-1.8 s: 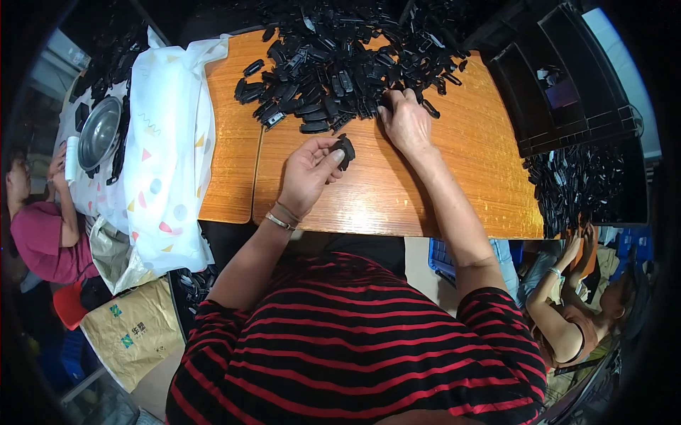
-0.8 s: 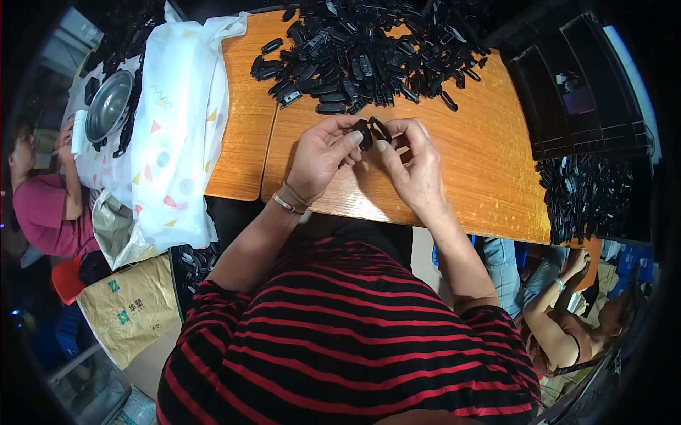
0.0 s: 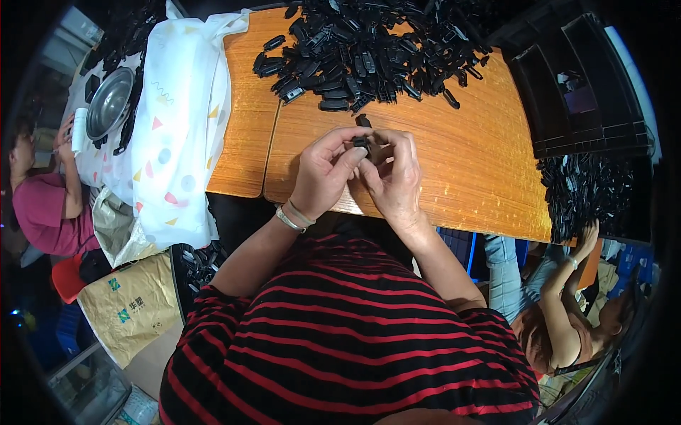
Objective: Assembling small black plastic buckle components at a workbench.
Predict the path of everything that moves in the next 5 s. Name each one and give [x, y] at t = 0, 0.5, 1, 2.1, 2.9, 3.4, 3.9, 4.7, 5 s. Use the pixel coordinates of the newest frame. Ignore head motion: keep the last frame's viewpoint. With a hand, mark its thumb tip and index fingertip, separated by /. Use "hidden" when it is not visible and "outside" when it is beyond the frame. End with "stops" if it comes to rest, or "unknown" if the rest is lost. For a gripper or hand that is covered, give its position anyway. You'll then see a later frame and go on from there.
black plastic buckle body: [360, 142] [292, 191] hidden hidden hidden hidden hidden hidden hidden
black plastic buckle loop: [367, 148] [297, 193] hidden hidden hidden hidden hidden hidden hidden
black plastic buckle body: [363, 121] [363, 121] [363, 121] [369, 128] [366, 121] [365, 132] [357, 152] hidden hidden
black plastic buckle loop: hidden hidden hidden [400, 126] [381, 127] [373, 138] [362, 157] hidden hidden
left hand: [358, 149]/[364, 130] [285, 171]/[297, 182] [302, 161]/[296, 156] [366, 136]/[365, 120] [361, 129]/[364, 114] [359, 139]/[362, 121] [352, 145]/[363, 144] [261, 172]/[261, 164] [335, 111]/[332, 102]
right hand: [363, 157]/[375, 132] [298, 201]/[300, 167] [409, 92]/[415, 84] [405, 126]/[406, 120] [380, 138]/[387, 124] [370, 148]/[375, 135] [348, 168]/[366, 137] [410, 103]/[419, 96] [408, 98]/[415, 87]

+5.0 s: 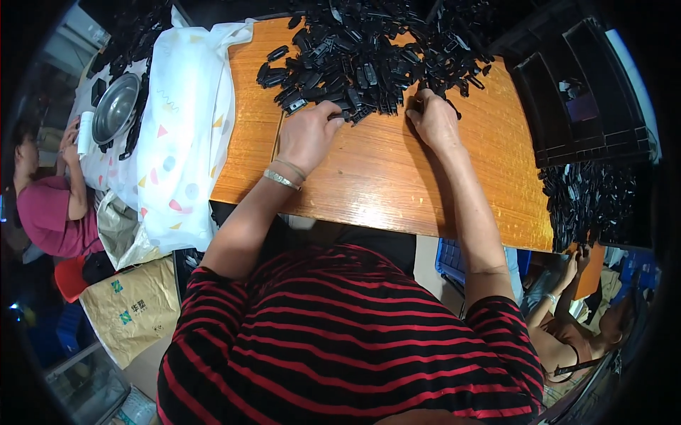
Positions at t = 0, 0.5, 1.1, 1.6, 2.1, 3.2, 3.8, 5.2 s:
black plastic buckle body: [336, 115] [339, 120] [344, 128] [354, 134] [352, 151] hidden hidden hidden
black plastic buckle loop: [415, 105] [393, 151] [375, 141] [365, 139] [357, 156] hidden hidden hidden
black plastic buckle body: hidden [337, 105] [337, 105] [337, 105] [337, 105] hidden [362, 128] [301, 191]
black plastic buckle loop: [454, 109] [454, 109] [454, 109] [454, 109] [454, 109] [446, 109] [411, 157] [311, 194]
left hand: [339, 121]/[336, 112] [333, 126]/[326, 121] [345, 132]/[345, 121] [351, 141]/[353, 127] [351, 151]/[362, 150] [366, 121]/[363, 111] [361, 129]/[360, 115] [293, 172]/[304, 189]
right hand: [411, 108]/[418, 97] [400, 153]/[406, 147] [375, 150]/[382, 141] [361, 148]/[368, 137] [347, 170]/[364, 143] [443, 111]/[449, 107] [411, 161]/[416, 151] [315, 194]/[321, 165]

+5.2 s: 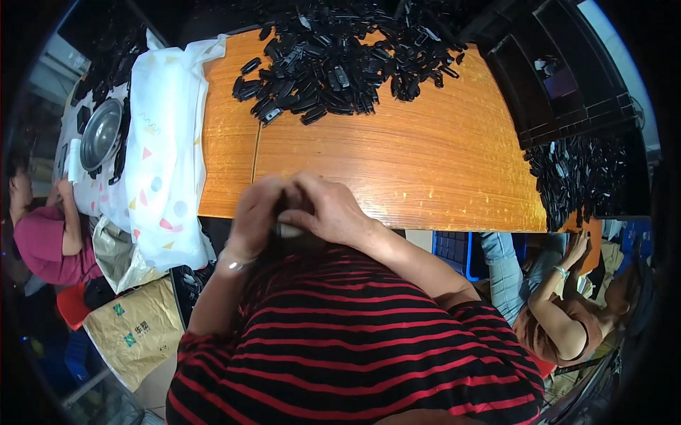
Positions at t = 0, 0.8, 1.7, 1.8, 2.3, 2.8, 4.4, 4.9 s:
black plastic buckle body: hidden hidden [330, 149] [333, 148] [328, 131] [330, 138] [334, 166] [251, 231]
black plastic buckle loop: hidden hidden [357, 142] [348, 135] [338, 146] [342, 138] [340, 170] [253, 233]
left hand: [275, 182]/[287, 198] [306, 130]/[306, 115] [321, 153]/[325, 139] [327, 153]/[330, 138] [321, 140]/[327, 128] [323, 146]/[329, 130] [332, 165]/[341, 159] [247, 215]/[249, 225]
right hand: [298, 201]/[301, 172] [404, 115]/[397, 94] [361, 151]/[367, 140] [351, 145]/[359, 135] [341, 153]/[347, 140] [344, 148]/[345, 135] [330, 175]/[344, 143] [311, 206]/[304, 187]

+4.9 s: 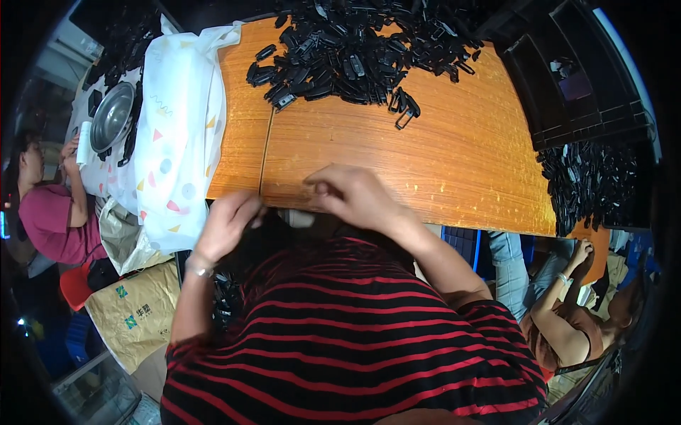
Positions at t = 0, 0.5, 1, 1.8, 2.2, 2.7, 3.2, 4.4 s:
black plastic buckle loop: [404, 119] [394, 112] [389, 146] [374, 132] [377, 142] [376, 139] [357, 139] hidden
left hand: [256, 200]/[257, 211] [336, 119]/[339, 109] [348, 116]/[342, 114] [351, 135]/[349, 123] [342, 141]/[345, 134] [336, 140]/[340, 130] [344, 142]/[348, 127] [269, 169]/[268, 165]
right hand: [320, 195]/[315, 175] [408, 120]/[397, 107] [379, 150]/[388, 145] [370, 142]/[376, 131] [374, 148]/[379, 134] [380, 147]/[383, 135] [358, 148]/[362, 134] [420, 102]/[427, 100]

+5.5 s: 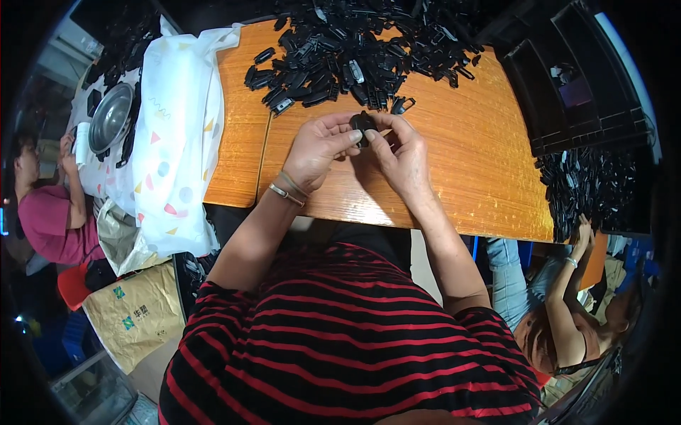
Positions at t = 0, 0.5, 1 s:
black plastic buckle body: [359, 126] [357, 125] [347, 139]
black plastic buckle loop: [369, 125] [369, 130] [354, 145]
left hand: [357, 132]/[360, 117] [353, 133]/[356, 119] [345, 140]/[351, 129]
right hand: [369, 135]/[372, 120] [371, 136]/[371, 119] [350, 150]/[361, 125]

